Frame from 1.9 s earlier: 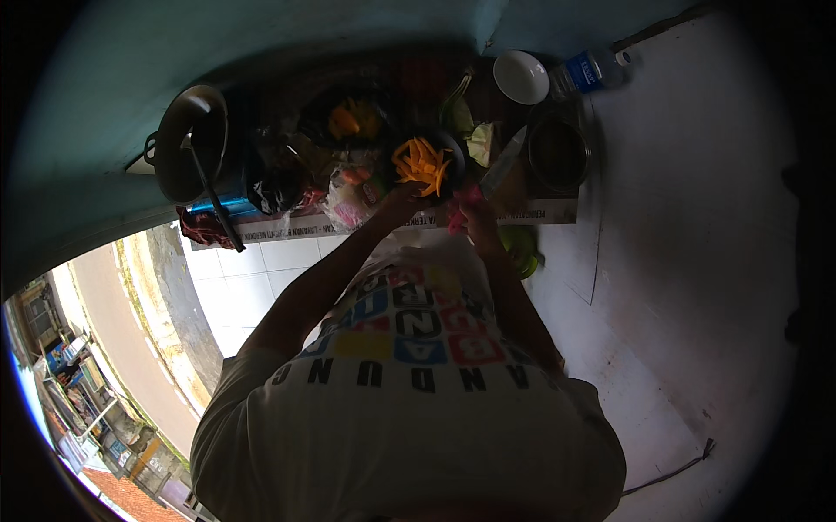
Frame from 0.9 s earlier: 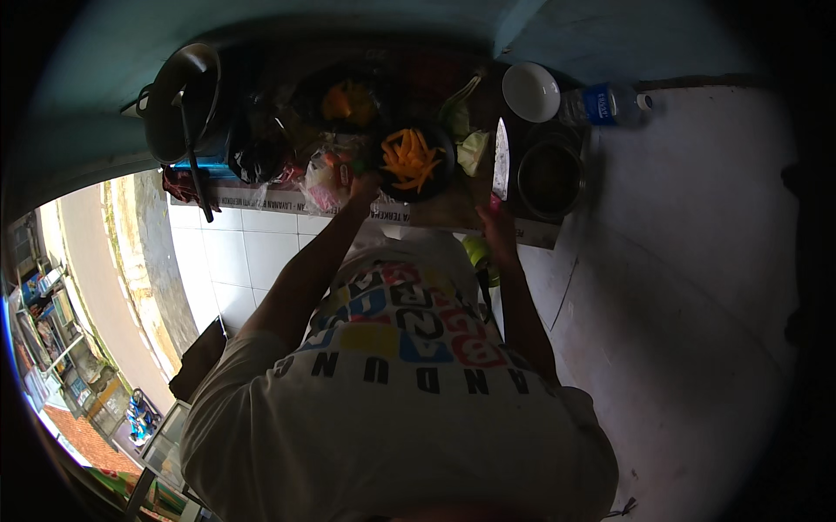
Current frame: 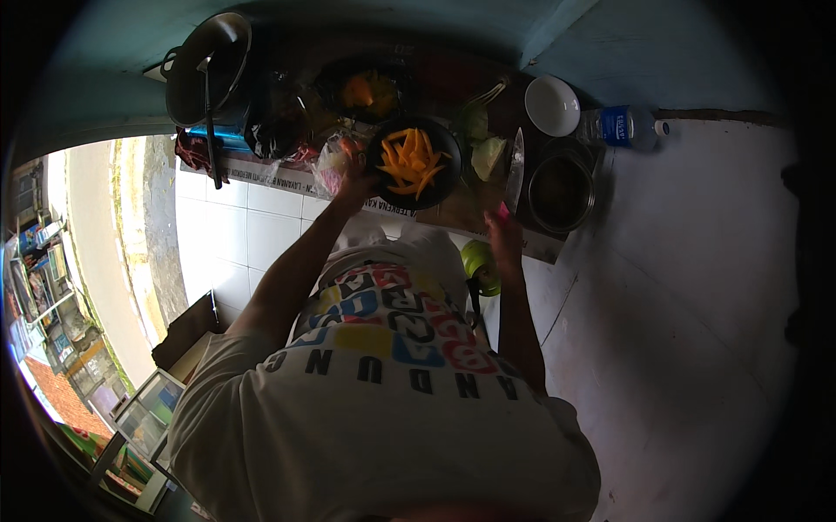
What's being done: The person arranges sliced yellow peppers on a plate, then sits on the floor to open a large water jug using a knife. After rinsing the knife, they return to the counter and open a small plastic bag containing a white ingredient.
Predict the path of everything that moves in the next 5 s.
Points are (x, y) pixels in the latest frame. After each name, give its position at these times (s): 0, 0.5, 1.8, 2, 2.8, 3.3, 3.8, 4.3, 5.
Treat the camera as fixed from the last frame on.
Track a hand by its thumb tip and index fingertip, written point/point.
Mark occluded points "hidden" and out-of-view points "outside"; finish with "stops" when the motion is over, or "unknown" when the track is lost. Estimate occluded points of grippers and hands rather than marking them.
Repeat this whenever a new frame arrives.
black plate of yellow-orange slices: (413, 162) (356, 183) (135, 442) (135, 455) (134, 500) (123, 511) (100, 468) (83, 281) (83, 281)
knife with pink handle: (513, 180) (486, 118) (115, 429) (122, 431) (133, 453) (119, 453) (108, 389) (204, 170) outside
left hand: (377, 177)/(380, 163) (298, 211)/(314, 181) (148, 459)/(143, 445) (150, 471)/(144, 457) (152, 520)/(145, 510) outside/(135, 521) (109, 481)/(109, 477) (125, 314)/(119, 322) outside/(453, 1)
right hand: (486, 212)/(486, 214) (441, 151)/(442, 161) (132, 435)/(147, 446) (138, 441)/(151, 449) (147, 464)/(148, 461) (134, 462)/(130, 452) (124, 404)/(123, 394) (216, 193)/(226, 176) outside

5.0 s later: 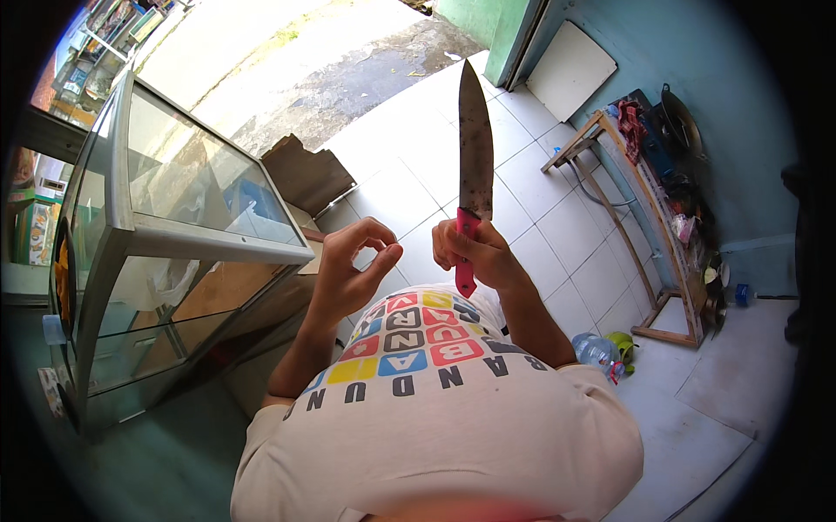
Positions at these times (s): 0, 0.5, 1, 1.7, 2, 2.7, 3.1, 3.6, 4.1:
knife with pink handle: (474, 176) (372, 228) (371, 255) (605, 428) (655, 356) (674, 345) (685, 348) (679, 336) (673, 290)
pale cabbage wedge: (709, 275) (709, 275) (709, 275) (709, 275) (709, 275) (706, 351) (690, 348) stops
left hand: (398, 250)/(392, 250) (305, 245)/(319, 215) (337, 206)/(362, 188) (511, 238)/(489, 218) (587, 263)/(580, 262) (619, 300)/(620, 292) (610, 282)/(611, 277) (605, 297)/(606, 292) (578, 285)/(580, 283)
right hand: (447, 229)/(455, 260) (329, 284)/(343, 315) (313, 282)/(312, 305) (562, 403)/(527, 400) (629, 359)/(615, 367) (658, 330)/(663, 346) (667, 338)/(660, 355) (657, 332)/(652, 342) (657, 289)/(647, 298)

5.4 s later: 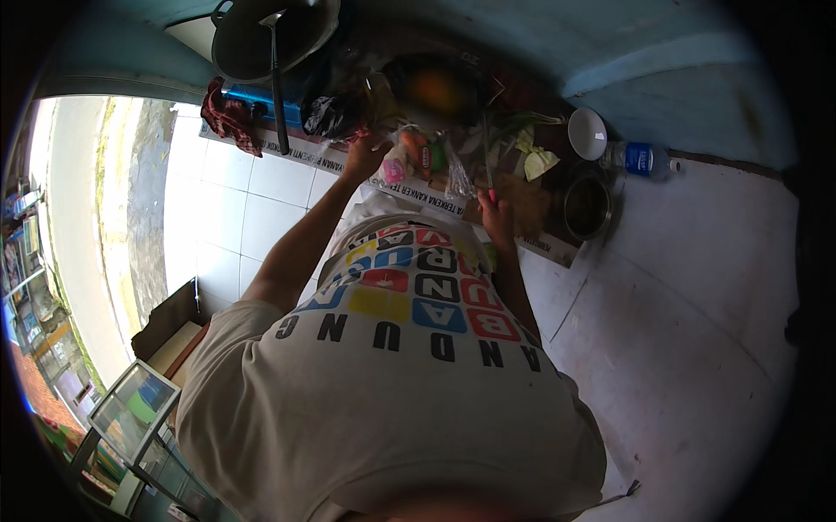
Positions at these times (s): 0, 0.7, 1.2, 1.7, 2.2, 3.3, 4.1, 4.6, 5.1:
knife with pink handle: (490, 167) (477, 149) (491, 163) (478, 160) (497, 168) (490, 188) (492, 185) (485, 182) (498, 184)
small clear plastic bag of garlic and shallots: hidden hidden (357, 136) (345, 145) (349, 129) (344, 107) (374, 151) (370, 149) (397, 154)
left hand: (389, 147)/(385, 142) (389, 126)/(387, 117) (393, 158)/(397, 150) (351, 173)/(345, 158) (359, 126)/(354, 119) (346, 100)/(348, 97) (381, 162)/(383, 150) (376, 159)/(379, 145) (399, 162)/(403, 152)
right hand: (478, 191)/(481, 211) (469, 175)/(472, 191) (470, 192)/(475, 195) (452, 189)/(464, 191) (470, 194)/(476, 197) (493, 218)/(503, 212) (487, 212)/(493, 215) (490, 206)/(494, 205) (501, 217)/(507, 210)

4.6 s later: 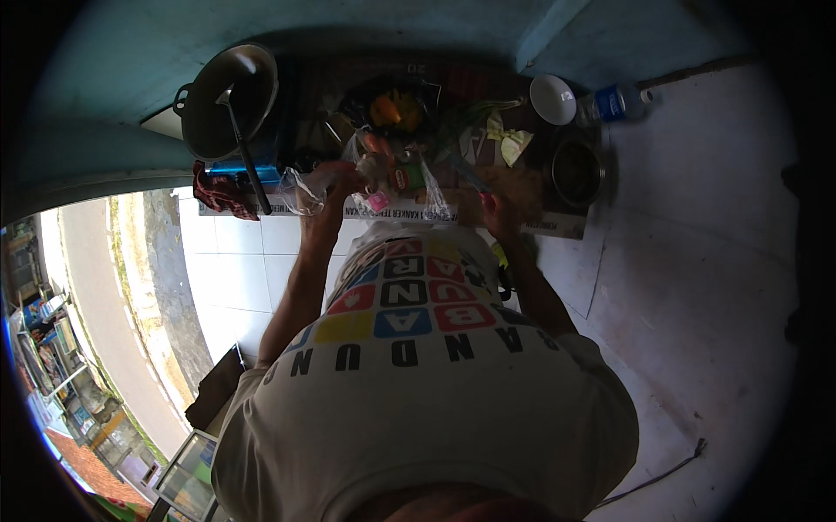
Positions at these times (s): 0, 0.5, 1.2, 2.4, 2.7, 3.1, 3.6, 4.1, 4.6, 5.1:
small clear plastic bag of garlic and shallots: (346, 174) (368, 170) (418, 181) (503, 189) (527, 200) (518, 221) (498, 243) (562, 212) (554, 226) (525, 240)
left hand: (351, 179)/(351, 168) (368, 174)/(370, 166) (391, 179)/(386, 179) (470, 200)/(482, 193) (495, 214)/(502, 212) (505, 233)/(504, 223) (491, 196)/(501, 183) (527, 234)/(511, 249) (517, 260)/(505, 232) (494, 229)/(504, 223)
right hand: (481, 198)/(486, 197) (496, 205)/(501, 198) (429, 198)/(432, 163) (505, 210)/(521, 202) (518, 226)/(534, 218) (520, 231)/(528, 217) (519, 224)/(531, 223) (534, 219)/(548, 222) (528, 233)/(545, 232) (516, 249)/(535, 245)

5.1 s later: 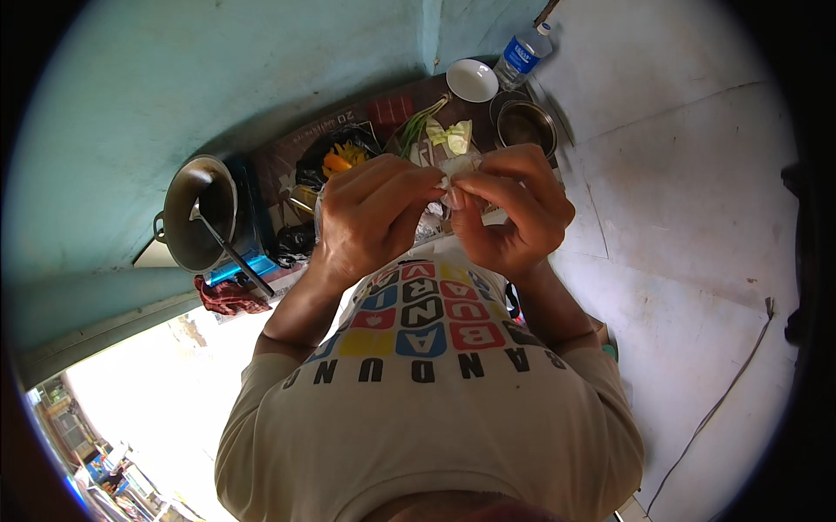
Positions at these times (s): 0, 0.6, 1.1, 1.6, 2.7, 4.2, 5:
small clear plastic bag of garlic and shallots: (452, 179) (451, 180) (441, 187) (464, 168) (480, 186) (458, 200) (458, 218)
left hand: (432, 188)/(431, 177) (431, 188)/(437, 174) (426, 163)/(428, 156) (442, 170)/(445, 160) (449, 201)/(453, 192) (424, 209)/(426, 198) (433, 235)/(414, 220)
right hand: (452, 191)/(458, 177) (449, 191)/(454, 163) (451, 185)/(458, 171) (449, 173)/(495, 110) (465, 199)/(489, 152) (444, 226)/(461, 196) (444, 224)/(458, 196)

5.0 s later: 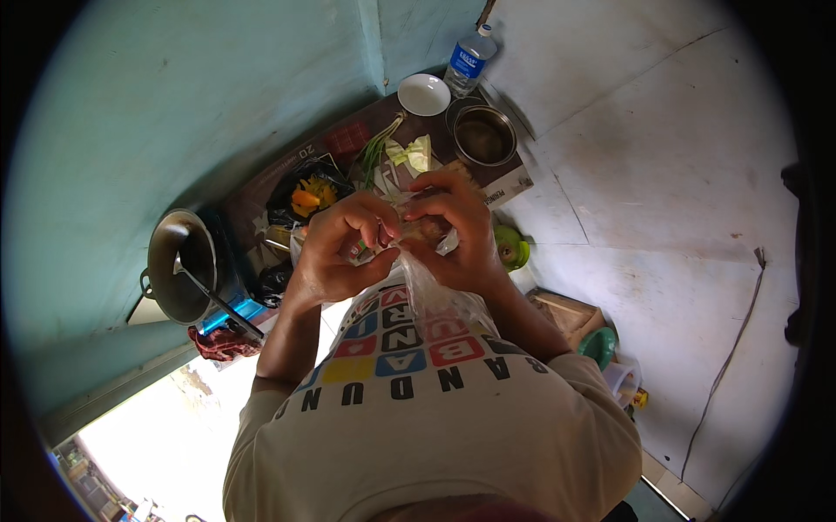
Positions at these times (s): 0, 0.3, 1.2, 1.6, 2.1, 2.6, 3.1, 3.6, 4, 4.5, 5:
small clear plastic bag of garlic and shallots: (415, 232) (416, 224) (409, 225) (406, 229) (404, 226) (388, 229) (383, 231) (379, 229) (387, 230) (382, 233) (395, 218)
left hand: (396, 252)/(373, 241) (392, 235)/(370, 233) (394, 236)/(392, 224) (385, 240)/(384, 226) (384, 242)/(379, 234) (378, 246)/(354, 252) (368, 241)/(358, 244) (364, 232)/(344, 236) (371, 235)/(339, 237) (365, 234)/(346, 236) (375, 235)/(373, 215)
right hand: (405, 240)/(412, 212) (407, 230)/(417, 201) (401, 231)/(401, 210) (397, 237)/(394, 212) (402, 230)/(407, 211) (393, 239)/(397, 226) (388, 241)/(393, 233) (389, 243)/(395, 231) (396, 244)/(402, 231) (392, 247)/(394, 236) (399, 237)/(406, 229)

